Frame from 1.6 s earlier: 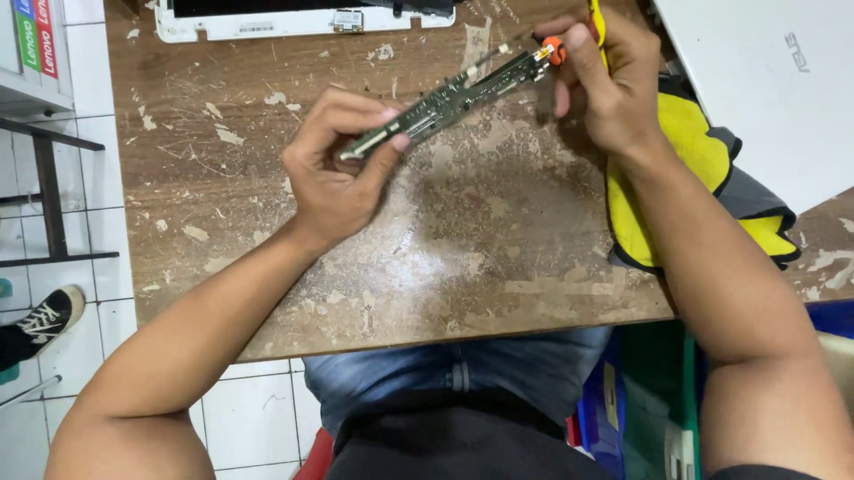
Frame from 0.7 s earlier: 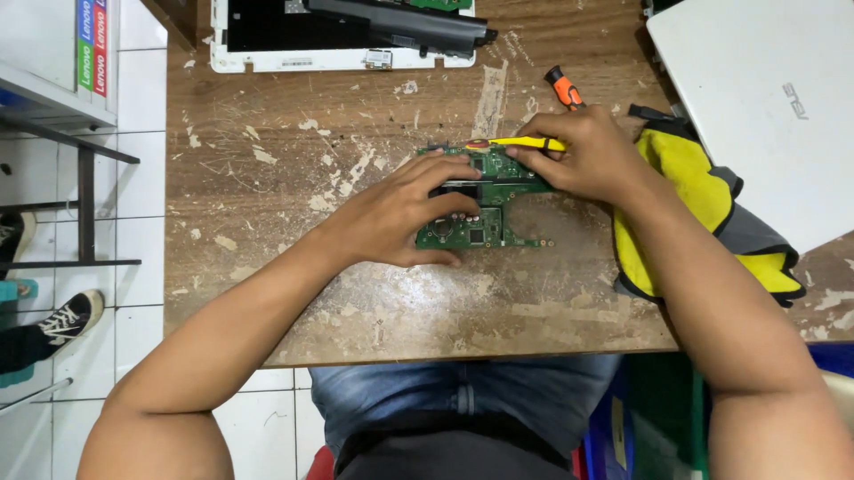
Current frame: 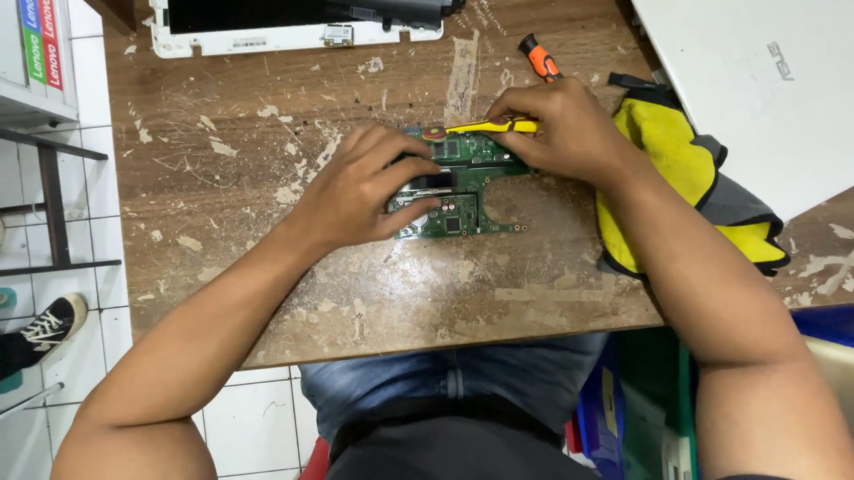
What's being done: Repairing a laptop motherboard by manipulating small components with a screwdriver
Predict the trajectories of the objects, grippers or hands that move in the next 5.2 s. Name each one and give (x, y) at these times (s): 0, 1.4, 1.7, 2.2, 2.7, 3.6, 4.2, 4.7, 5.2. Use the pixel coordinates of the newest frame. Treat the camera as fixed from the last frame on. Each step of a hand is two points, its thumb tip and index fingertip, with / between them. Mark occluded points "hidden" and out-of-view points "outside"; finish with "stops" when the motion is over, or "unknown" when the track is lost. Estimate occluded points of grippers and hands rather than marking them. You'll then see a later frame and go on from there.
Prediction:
yellow toothbrush: (486, 128) (473, 140) (485, 154) (484, 194) (476, 196) (468, 178) stops
left hand: (441, 207)/(435, 172) (431, 205)/(443, 191) (430, 205)/(449, 195) (425, 198)/(432, 194) (419, 198)/(425, 196) (417, 200)/(423, 199) stops
right hand: (496, 132)/(491, 122) (492, 139)/(478, 132) (482, 150)/(476, 142) (487, 196)/(463, 192) (484, 198)/(463, 191) (463, 187)/(463, 175) stops

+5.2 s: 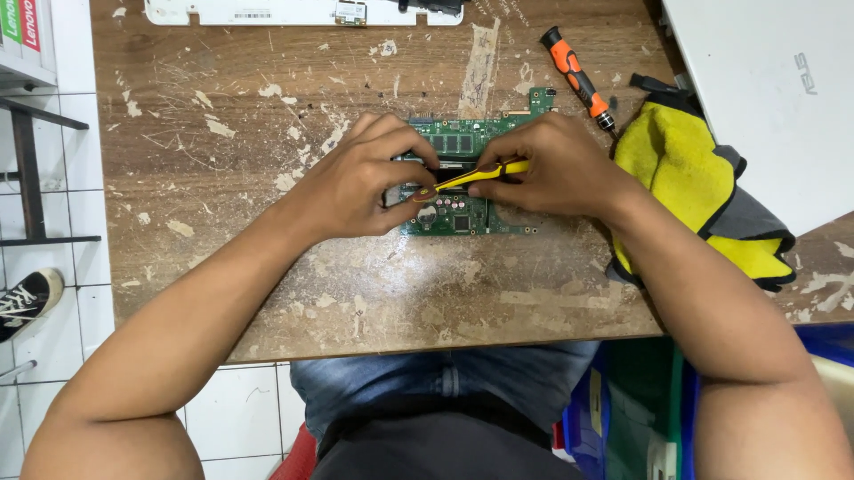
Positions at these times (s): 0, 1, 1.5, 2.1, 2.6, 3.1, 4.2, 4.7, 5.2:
yellow toothbrush: (475, 176) (474, 175) (474, 175) (474, 175) (475, 175) (477, 173) (468, 175) (466, 191) (463, 200)
right hand: (474, 187)/(475, 176) (477, 187)/(489, 184) (478, 186)/(493, 183) (479, 186)/(495, 184) (480, 187)/(495, 184) (479, 184)/(496, 183) (465, 190)/(487, 184) (470, 196)/(474, 189) (473, 200)/(468, 190)

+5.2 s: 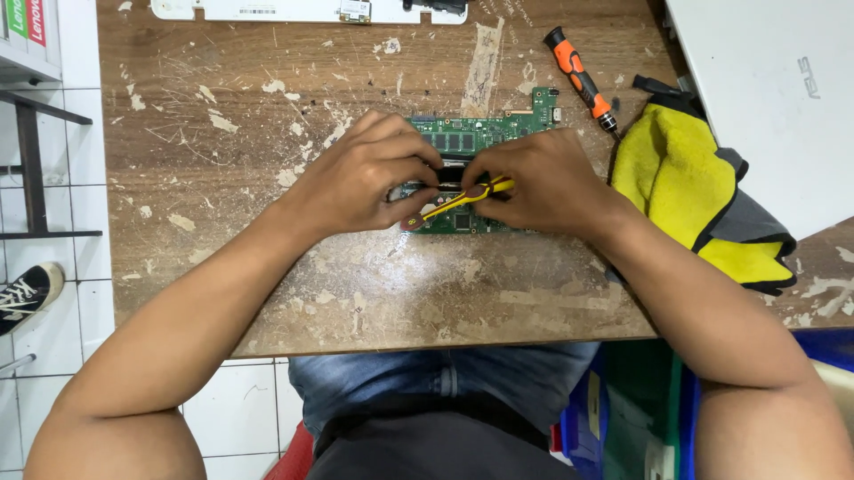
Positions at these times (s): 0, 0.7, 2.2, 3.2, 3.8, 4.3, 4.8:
yellow toothbrush: (464, 199) (460, 197) (471, 189) (512, 131) (516, 134) stops
right hand: (475, 198)/(470, 188) (468, 203)/(475, 189) (482, 194)/(480, 190) (503, 123)/(541, 132) (509, 133)/(545, 133) stops

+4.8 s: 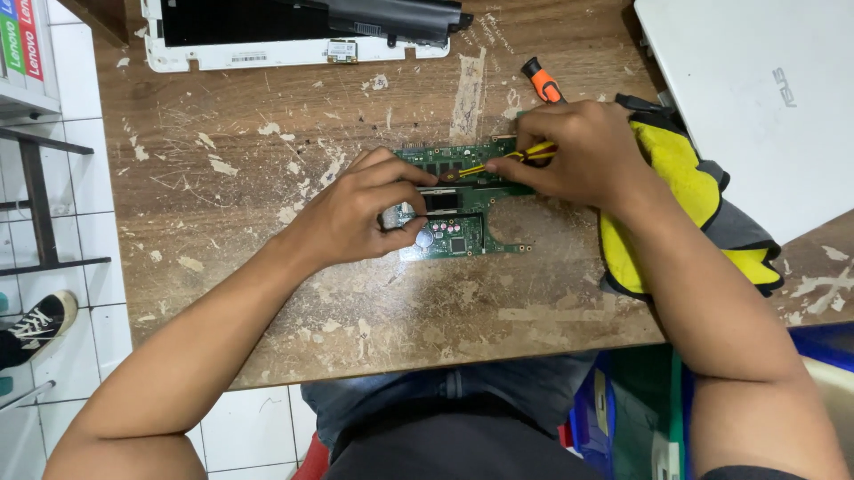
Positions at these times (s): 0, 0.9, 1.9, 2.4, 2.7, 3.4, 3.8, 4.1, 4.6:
yellow toothbrush: (500, 163) (503, 152) (464, 173) (476, 170) (491, 164) (501, 162) (475, 168) (460, 163) (462, 162)
left hand: (421, 218)/(421, 216) (414, 187)/(418, 169) (408, 191)/(417, 158) (411, 190)/(417, 161) (411, 190)/(417, 164) (412, 189)/(419, 164) (411, 191)/(419, 157) (417, 197)/(420, 155) (421, 200)/(421, 155)
right hand: (495, 163)/(530, 155) (503, 148)/(539, 149) (451, 172)/(496, 175) (472, 167)/(513, 168) (488, 167)/(530, 161) (497, 162)/(540, 157) (468, 170)/(509, 170) (452, 160)/(495, 165) (454, 159)/(497, 166)

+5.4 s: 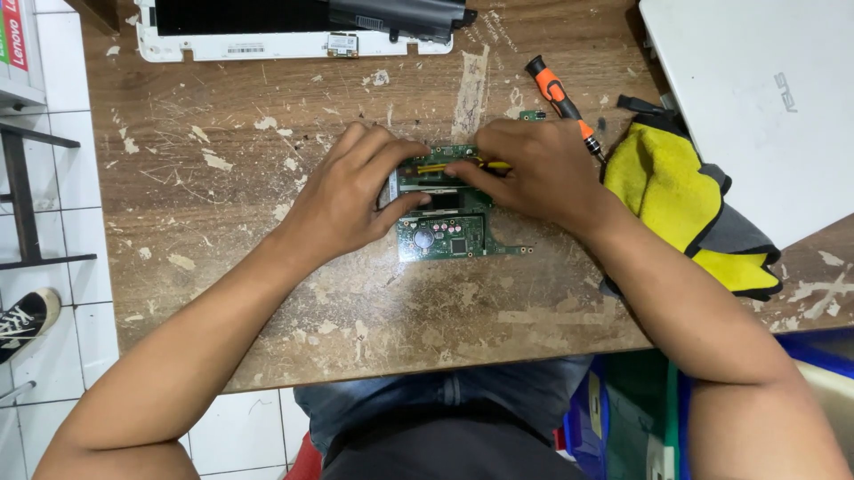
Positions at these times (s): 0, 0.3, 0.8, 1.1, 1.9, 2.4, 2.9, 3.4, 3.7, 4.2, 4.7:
yellow toothbrush: (459, 167) (459, 164) (483, 177) (460, 194) (465, 189) (461, 192) (492, 182) (496, 183) (494, 185) (485, 184) (498, 183)
left hand: (422, 200)/(426, 154) (420, 197)/(424, 155) (407, 176)/(420, 149) (399, 218)/(418, 157) (395, 218)/(403, 199) stops
right hand: (450, 164)/(492, 168) (451, 161)/(495, 166) (478, 174)/(525, 175) (449, 190)/(496, 192) (455, 188)/(506, 186) (449, 191)/(502, 191) (484, 183)/(530, 175) (486, 182)/(535, 173) (481, 184)/(532, 177) (476, 182)/(524, 176) (489, 180)/(529, 174)

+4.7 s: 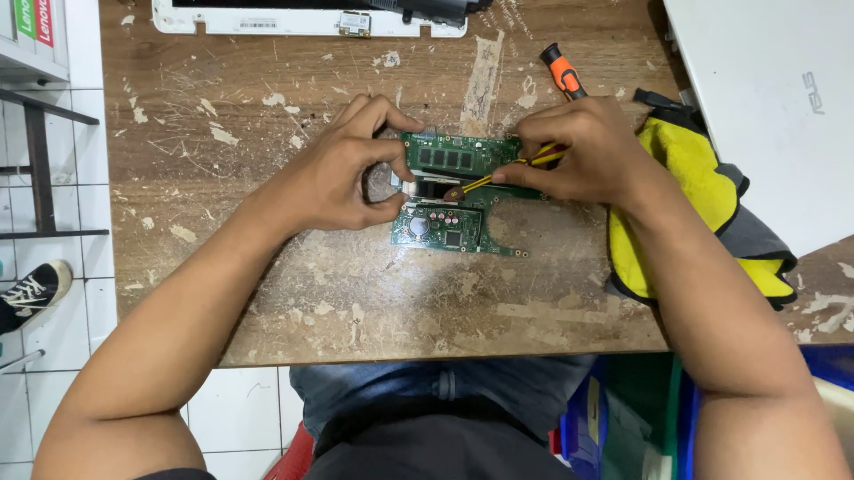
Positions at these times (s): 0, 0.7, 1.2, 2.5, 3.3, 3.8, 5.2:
yellow toothbrush: (504, 173) (497, 173) (502, 176) (480, 177) (481, 175) (484, 174) (491, 182)
right hand: (496, 170)/(537, 165) (490, 176)/(536, 170) (492, 177)/(536, 170) (472, 178)/(494, 185) (474, 172)/(497, 180) (474, 169)/(500, 180) (482, 184)/(501, 185)

